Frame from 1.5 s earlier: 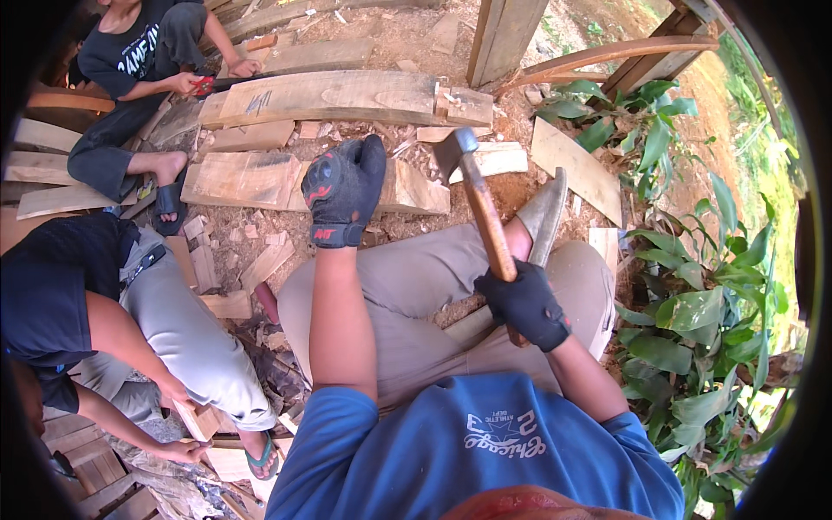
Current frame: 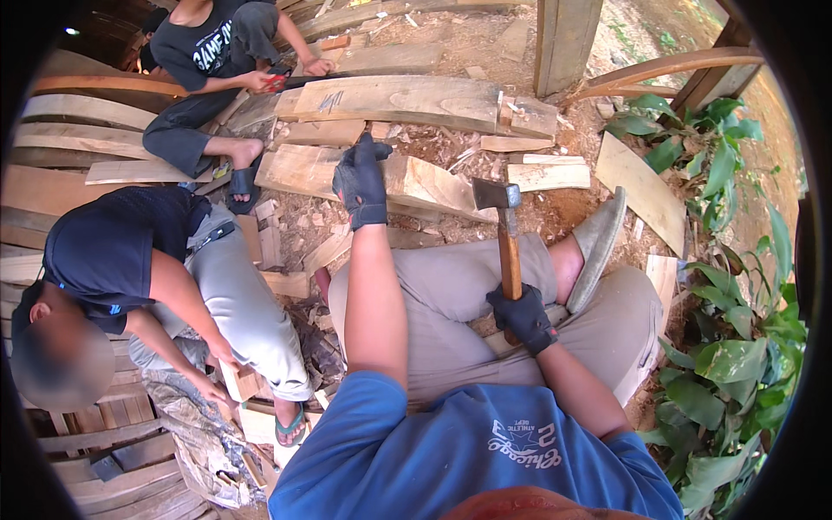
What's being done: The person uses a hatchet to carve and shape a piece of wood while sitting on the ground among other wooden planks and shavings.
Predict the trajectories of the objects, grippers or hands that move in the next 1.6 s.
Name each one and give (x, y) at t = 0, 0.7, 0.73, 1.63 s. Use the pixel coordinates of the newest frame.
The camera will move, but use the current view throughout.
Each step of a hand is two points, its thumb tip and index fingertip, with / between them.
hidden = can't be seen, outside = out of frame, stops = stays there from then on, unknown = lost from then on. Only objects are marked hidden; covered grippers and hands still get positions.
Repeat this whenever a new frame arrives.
left hand: (368, 134)/(382, 153) (356, 144)/(383, 139) (357, 145)/(384, 139) (362, 140)/(397, 126)

